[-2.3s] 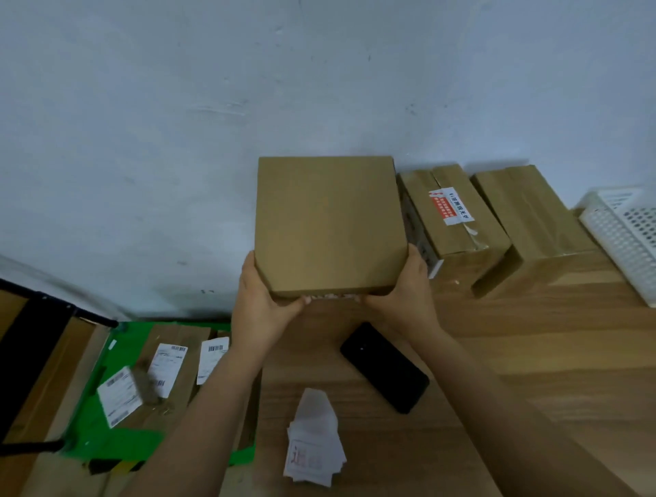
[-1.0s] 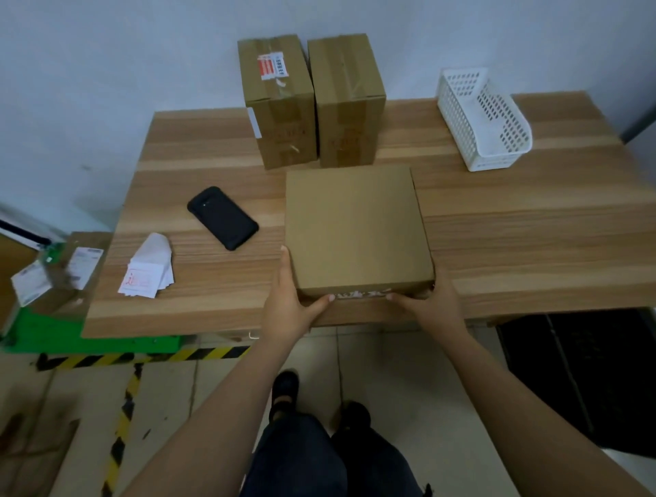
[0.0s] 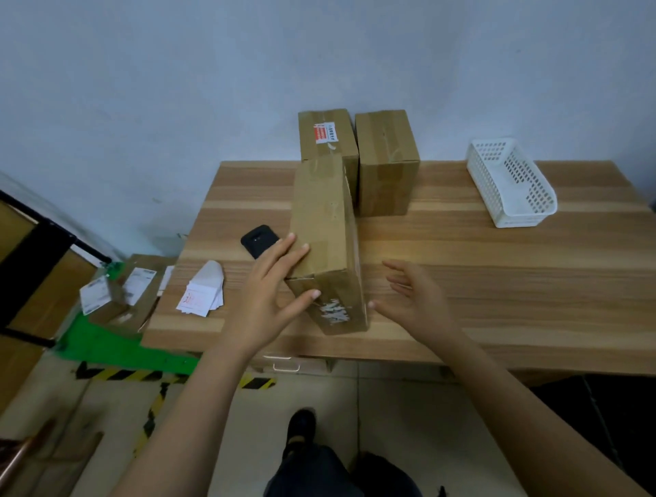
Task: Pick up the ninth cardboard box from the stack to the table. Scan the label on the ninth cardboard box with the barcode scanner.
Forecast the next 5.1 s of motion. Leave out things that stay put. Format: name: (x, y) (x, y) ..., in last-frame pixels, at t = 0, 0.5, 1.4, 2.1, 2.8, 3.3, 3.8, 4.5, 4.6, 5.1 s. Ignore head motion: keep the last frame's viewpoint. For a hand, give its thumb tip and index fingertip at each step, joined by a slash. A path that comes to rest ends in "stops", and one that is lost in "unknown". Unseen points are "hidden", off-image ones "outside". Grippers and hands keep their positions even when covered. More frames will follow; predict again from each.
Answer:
flat square cardboard box: (328, 244) (293, 257) (377, 272) (386, 273) stops
black handheld barcode scanner: (260, 242) (260, 242) (260, 242) (260, 242) (264, 251) (298, 209) (403, 210) (428, 186) (427, 185) (418, 184)
left hand: (317, 290)/(305, 243) (254, 314)/(229, 279) (341, 327)/(319, 300) (270, 267)/(258, 239) (228, 253)/(225, 232) (257, 207)/(255, 188) (357, 215)/(354, 193) (377, 240)/(370, 216) (376, 242)/(369, 218) (371, 242)/(363, 218)
right hand: (369, 307)/(381, 261) (329, 322)/(346, 289) (415, 329)/(448, 287) (308, 261)/(314, 232) (249, 261)/(274, 244) (281, 220)/(310, 198) (404, 229)/(419, 193) (435, 186)/(410, 177) (430, 185)/(408, 176) (428, 188)/(402, 172)

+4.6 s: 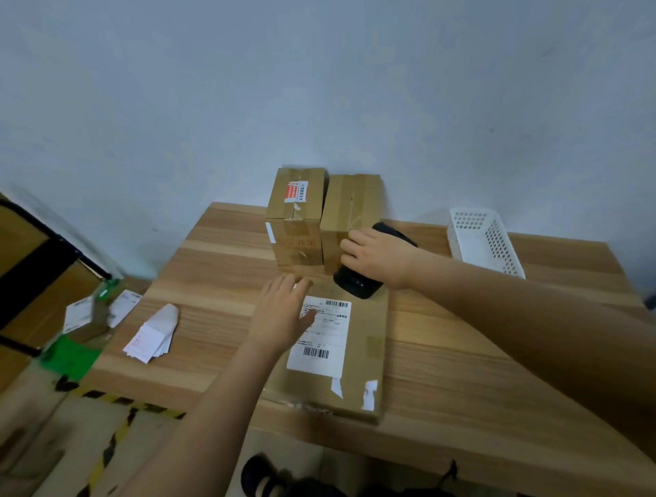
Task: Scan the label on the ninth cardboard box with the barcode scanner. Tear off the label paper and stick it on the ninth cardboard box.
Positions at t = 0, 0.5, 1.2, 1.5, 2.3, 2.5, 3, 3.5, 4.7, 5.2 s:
black handheld barcode scanner: (373, 261) (366, 258) (225, 281) (214, 287) (223, 298) stops
white sticker label with red print: (148, 340) (148, 340) (148, 340) (148, 340) (150, 332) (144, 323) (146, 248) (206, 218) (373, 254) (497, 275)
translucent label backing paper: hidden hidden hidden hidden hidden hidden hidden hidden (355, 282) (409, 281)
left hand: (311, 316)/(307, 290) (307, 315)/(302, 290) (175, 314)/(167, 297) (145, 318)/(151, 308) (149, 329)/(156, 322) (142, 311)/(149, 311) (151, 239)/(153, 243) (213, 205)/(213, 210) (351, 249)/(355, 255) (402, 260)/(407, 260)
right hand: (370, 265)/(349, 253) (370, 266)/(344, 248) (213, 299)/(236, 266) (202, 299)/(225, 278) (165, 327)/(173, 321) (166, 311)/(169, 312) (164, 247)/(168, 233) (232, 211)/(235, 214) (396, 249)/(399, 250) (521, 277)/(523, 278)

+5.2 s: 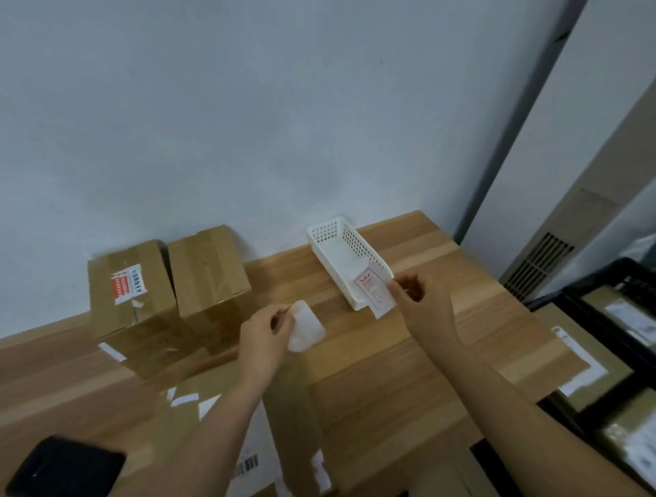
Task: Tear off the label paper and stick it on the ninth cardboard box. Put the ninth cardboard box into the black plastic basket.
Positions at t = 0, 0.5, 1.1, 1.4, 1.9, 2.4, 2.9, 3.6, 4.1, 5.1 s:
flat square cardboard box: (246, 436) (246, 436) (246, 436) (246, 436) (246, 436) (246, 436) (246, 436) (246, 436) (246, 436) (312, 422)
white sticker label with red print: (375, 290) (402, 252) (359, 272) (293, 331) (266, 401) (297, 462) (302, 472) (299, 472) (300, 470) outside
translucent label backing paper: (304, 326) (364, 272) (363, 276) stops
left hand: (289, 311)/(294, 307) (356, 259)/(355, 258) (344, 271)/(345, 273) (274, 331)/(275, 340) (245, 404)/(246, 415) (273, 463)/(272, 477) (280, 477)/(271, 491) (282, 483)/(259, 486) outside/(283, 460) outside/(229, 429)
right hand: (392, 282)/(394, 282) (409, 247)/(411, 247) (361, 265)/(363, 264) (302, 319)/(300, 313) (288, 386)/(292, 390) (316, 445)/(323, 451) (319, 457)/(326, 462) (317, 456)/(335, 422) (315, 485)/(305, 451) outside/(375, 480)

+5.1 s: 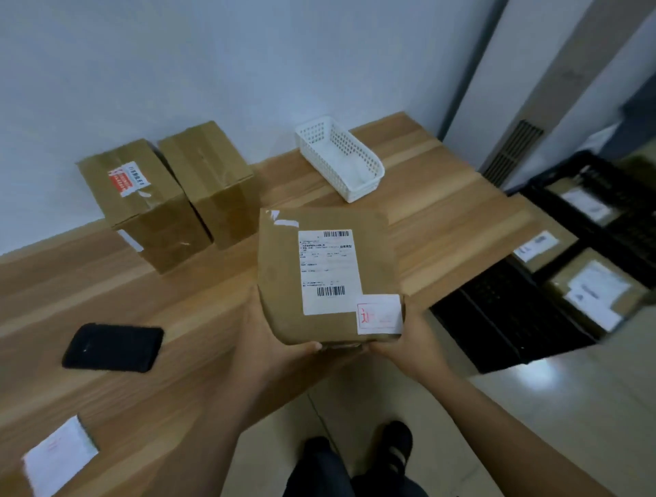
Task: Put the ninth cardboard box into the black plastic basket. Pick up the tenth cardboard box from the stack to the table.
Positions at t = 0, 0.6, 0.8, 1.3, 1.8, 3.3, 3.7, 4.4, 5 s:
flat square cardboard box: (328, 275) outside outside outside outside (594, 195) (600, 192) (588, 186) (588, 186)
white sticker label with red print: (379, 315) outside outside outside outside (635, 194) (637, 193) hidden hidden
left hand: (324, 347)/(261, 277) outside outside outside outside (632, 212)/(582, 204) (638, 208)/(610, 191) outside outside
right hand: (364, 345)/(385, 304) outside outside outside outside (634, 210)/(626, 190) (638, 210)/(625, 191) outside outside

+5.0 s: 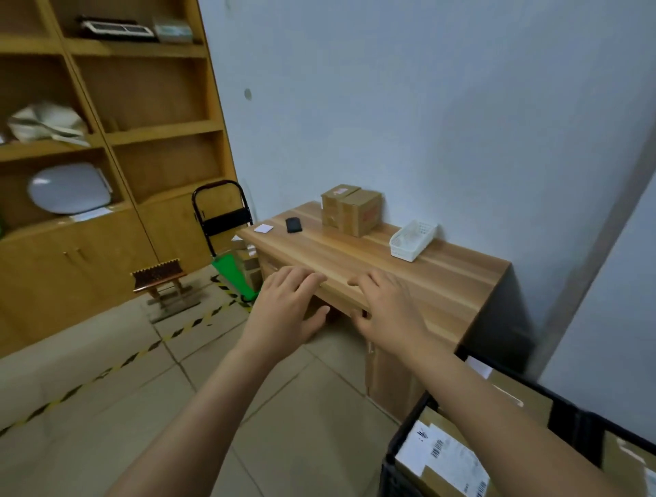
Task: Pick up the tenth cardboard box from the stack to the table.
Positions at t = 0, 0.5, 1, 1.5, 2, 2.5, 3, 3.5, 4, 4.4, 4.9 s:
cardboard box printed MAKEUP: (361, 211) (361, 211) (361, 211) (361, 211) (360, 211) (361, 216) (342, 229) (331, 231) (339, 232) (332, 219) (320, 219)
left hand: (326, 309)/(322, 280) (279, 231)/(277, 212) (289, 196)/(289, 183) (313, 184)/(316, 176) (341, 202)/(345, 189) (340, 211)/(345, 197) (315, 221)/(323, 210) (308, 225)/(314, 210) (313, 234)/(319, 220) (312, 225)/(319, 203) (302, 222)/(308, 212)
right hand: (350, 309)/(348, 283) (301, 227)/(300, 211) (305, 194)/(306, 183) (324, 187)/(330, 180) (348, 204)/(361, 196) (343, 212)/(360, 205) (319, 226)/(337, 218) (315, 232)/(335, 226) (326, 231)/(345, 222) (319, 224)/(325, 213) (311, 222)/(324, 215)

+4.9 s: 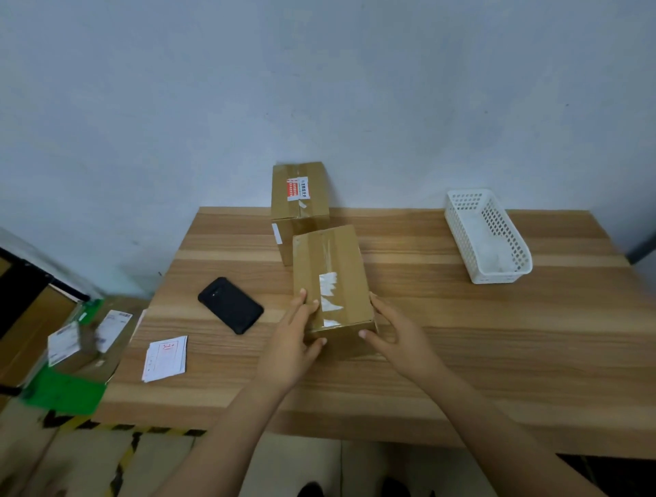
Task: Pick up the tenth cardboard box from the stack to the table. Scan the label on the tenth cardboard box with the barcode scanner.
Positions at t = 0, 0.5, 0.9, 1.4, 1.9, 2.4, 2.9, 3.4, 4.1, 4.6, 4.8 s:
cardboard box printed MAKEUP: (332, 287) (301, 292) (335, 304) (337, 297) (348, 300) (347, 303) (358, 314) stops
black handheld barcode scanner: (231, 305) (231, 305) (231, 305) (231, 305) (231, 305) (231, 305) (231, 305) (231, 305) (221, 301) (269, 251) (324, 244)
left hand: (324, 338)/(318, 299) (283, 350)/(257, 298) (312, 356)/(297, 316) (346, 336)/(284, 316) (339, 342)/(295, 300) (370, 322)/(315, 305) (334, 327)/(316, 298) (225, 321)/(220, 299) (179, 319)/(181, 301) (216, 260)/(219, 242) (256, 255)/(262, 232)
right hand: (360, 332)/(367, 292) (324, 348)/(351, 298) (358, 359)/(380, 306) (372, 267)/(376, 254) (408, 317)/(409, 319) (388, 301)/(394, 269) (395, 350)/(402, 298) (258, 317)/(259, 287) (207, 314)/(234, 293) (254, 269)/(285, 240) (308, 263)/(339, 235)

